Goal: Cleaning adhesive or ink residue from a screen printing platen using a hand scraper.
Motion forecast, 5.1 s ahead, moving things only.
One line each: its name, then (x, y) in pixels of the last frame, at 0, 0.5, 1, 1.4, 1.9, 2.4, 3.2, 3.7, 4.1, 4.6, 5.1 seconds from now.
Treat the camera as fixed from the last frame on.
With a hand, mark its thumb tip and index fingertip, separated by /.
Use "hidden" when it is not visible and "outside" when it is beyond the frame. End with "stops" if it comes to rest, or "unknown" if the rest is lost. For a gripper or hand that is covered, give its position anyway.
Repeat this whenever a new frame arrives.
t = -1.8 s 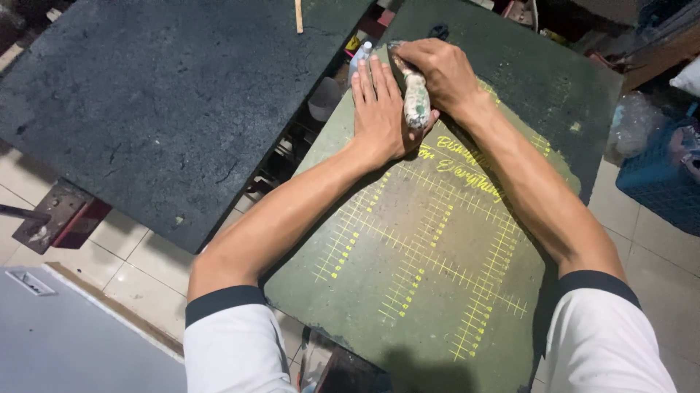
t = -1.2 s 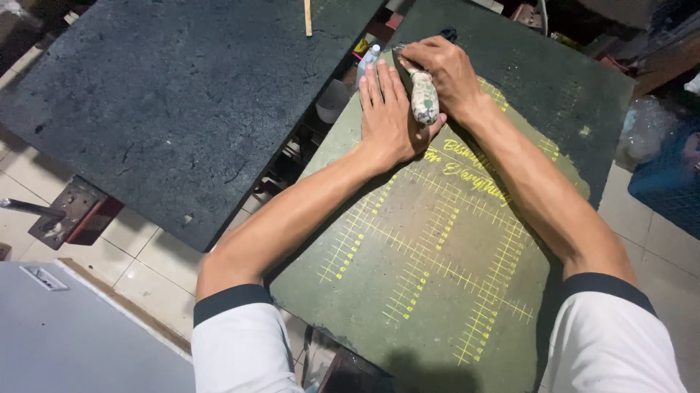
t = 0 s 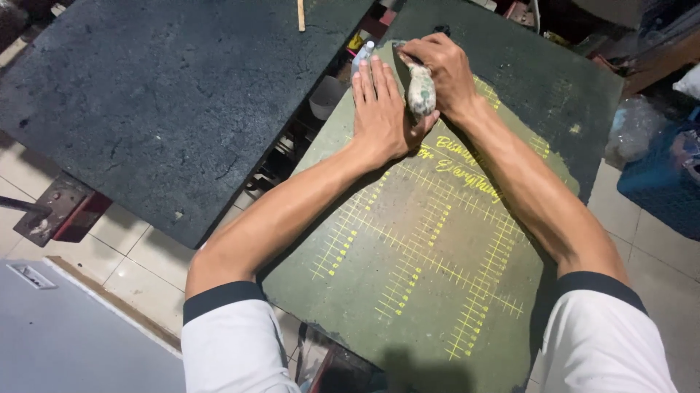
left hand: (439, 114)/(383, 63) (439, 113)/(383, 63) (439, 113)/(383, 62) (440, 113)/(383, 60) (437, 117)/(396, 72) (435, 118)/(399, 71) (433, 117)/(403, 71) (425, 118)/(399, 77) (431, 123)/(400, 74) (435, 121)/(401, 74) (432, 115)/(402, 73)

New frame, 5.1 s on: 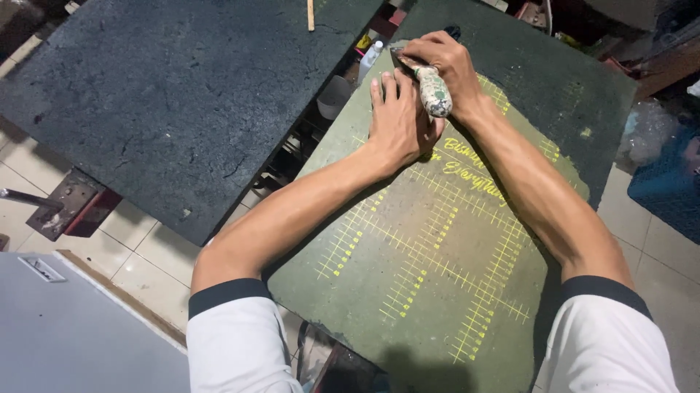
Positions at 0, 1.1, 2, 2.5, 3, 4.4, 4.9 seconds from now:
paint-stained hand scraper with white handle: (427, 76) (425, 73) (423, 72) (424, 70) (508, 35) (473, 92) (470, 97)
left hand: (440, 117)/(410, 74) (445, 116)/(406, 72) (443, 114)/(410, 71) (444, 117)/(410, 72) (436, 106)/(413, 83) (395, 41)/(401, 37) (449, 115)/(434, 74)
right hand: (408, 63)/(402, 50) (413, 60)/(403, 45) (409, 52)/(406, 45) (411, 56)/(405, 42) (460, 14)/outside (439, 63)/(439, 43) (469, 73)/(464, 55)

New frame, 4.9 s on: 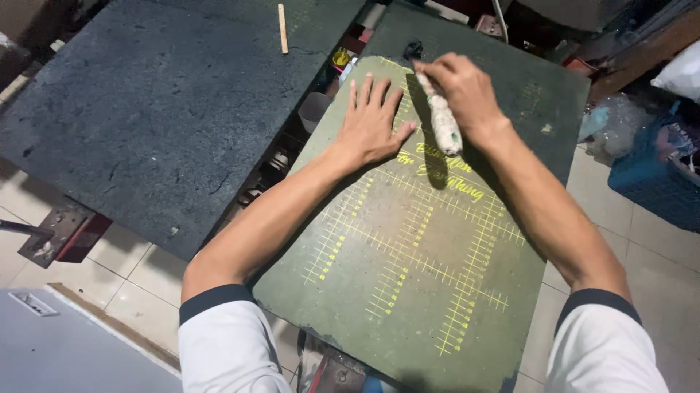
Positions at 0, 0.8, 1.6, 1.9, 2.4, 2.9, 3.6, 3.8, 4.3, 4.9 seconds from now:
paint-stained hand scraper with white handle: (436, 104) (409, 103) (405, 96) (402, 93) (403, 95) (407, 94) (401, 94) (402, 89) (395, 89) (397, 94)
left hand: (416, 122)/(401, 85) (423, 145)/(394, 84) (421, 133)/(398, 83) stops
right hand: (433, 83)/(427, 66) (413, 76)/(413, 74) (404, 77)/(407, 70) (418, 74)/(406, 69) (413, 74)/(407, 70) (404, 77)/(409, 71) (411, 75)/(408, 73) (398, 73)/(403, 67) (401, 68)/(401, 61) (398, 77)/(397, 67)

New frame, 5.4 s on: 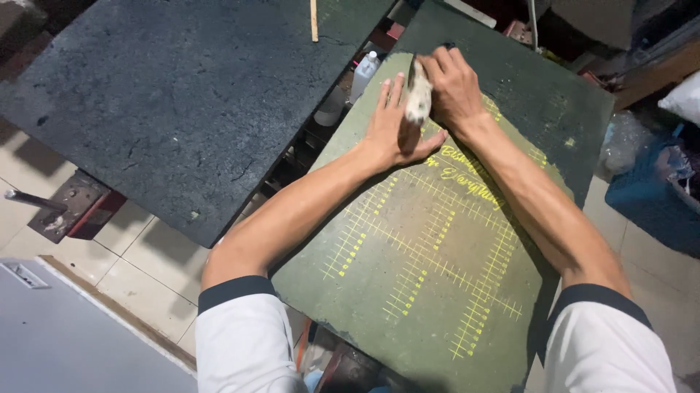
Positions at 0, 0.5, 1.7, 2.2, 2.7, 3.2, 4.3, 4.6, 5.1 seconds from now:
paint-stained hand scraper with white handle: (420, 88) (414, 81) (452, 81) (581, 90) (486, 157) (476, 159) (472, 142) stops
left hand: (449, 135)/(426, 81) (447, 132)/(421, 90) (448, 127)/(420, 84) (448, 132)/(440, 92) (463, 138)/(475, 129) (478, 150)/(491, 123) (483, 126)/(505, 120) (503, 145)/(510, 124) (492, 129)/(510, 123)
right hand: (423, 72)/(423, 57) (427, 66)/(424, 60) (436, 52)/(439, 43) (527, 76)/(521, 78) (499, 138)/(498, 128) (508, 138)/(503, 136) (512, 136)/(510, 134) stops

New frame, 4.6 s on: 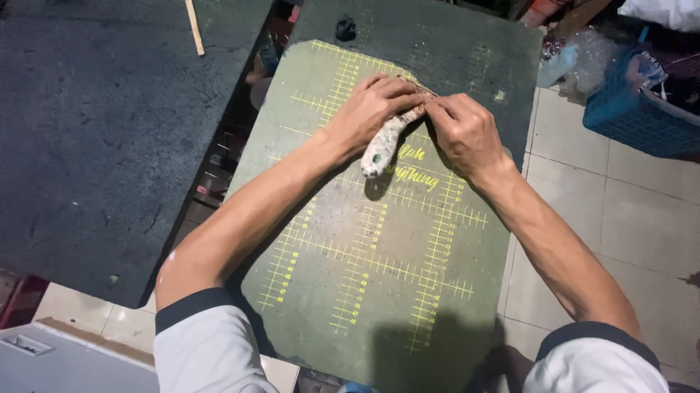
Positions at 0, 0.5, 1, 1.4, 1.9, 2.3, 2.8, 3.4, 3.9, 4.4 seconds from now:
paint-stained hand scraper with white handle: (395, 126) (392, 125) (398, 126) (399, 124) (399, 118) (403, 121) (414, 138) (431, 157) (451, 150) (479, 158)
left hand: (420, 121)/(425, 95) (407, 106)/(425, 94) (419, 120)/(426, 92) (423, 112)/(426, 97) (420, 116)/(424, 91) (421, 113)/(427, 93) (415, 119)/(428, 113) (425, 137)/(432, 128) (439, 173)/(428, 114) (446, 188)/(441, 123)
right hand: (431, 109)/(429, 106) (434, 107)/(432, 106) (432, 107)/(433, 101) (437, 107)/(436, 104) (433, 102)/(435, 99) (438, 104)/(439, 100) (435, 127)/(436, 113) (454, 135)/(441, 123) (456, 137)/(450, 119) (462, 138)/(460, 120)

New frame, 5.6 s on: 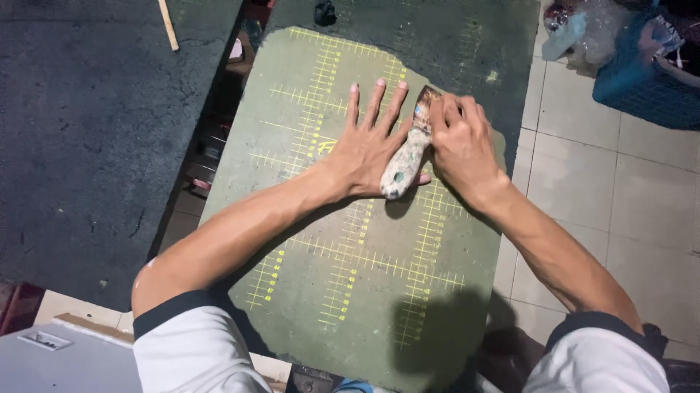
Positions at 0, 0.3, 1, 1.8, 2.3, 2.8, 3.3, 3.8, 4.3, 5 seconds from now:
paint-stained hand scraper with white handle: (417, 139) (414, 138) (416, 128) (415, 130) (411, 132) (417, 121) (414, 125) (410, 120) (408, 113) (406, 109)
left hand: (424, 191)/(421, 112) (427, 181)/(419, 105) (430, 183)/(424, 111) (429, 182)/(424, 108) (428, 182)/(420, 109) (430, 181)/(423, 110) (414, 179)/(417, 112) (432, 182)/(419, 107) (430, 179)/(416, 97) (430, 178)/(414, 108)
right hand: (439, 120)/(437, 107) (451, 127)/(435, 98) (436, 112)/(434, 98) (435, 114)/(429, 98) (430, 117)/(424, 103) (435, 105)/(423, 88) (431, 108)/(422, 95) (430, 105)/(423, 92) (439, 104)/(418, 78) (420, 92)/(409, 81)

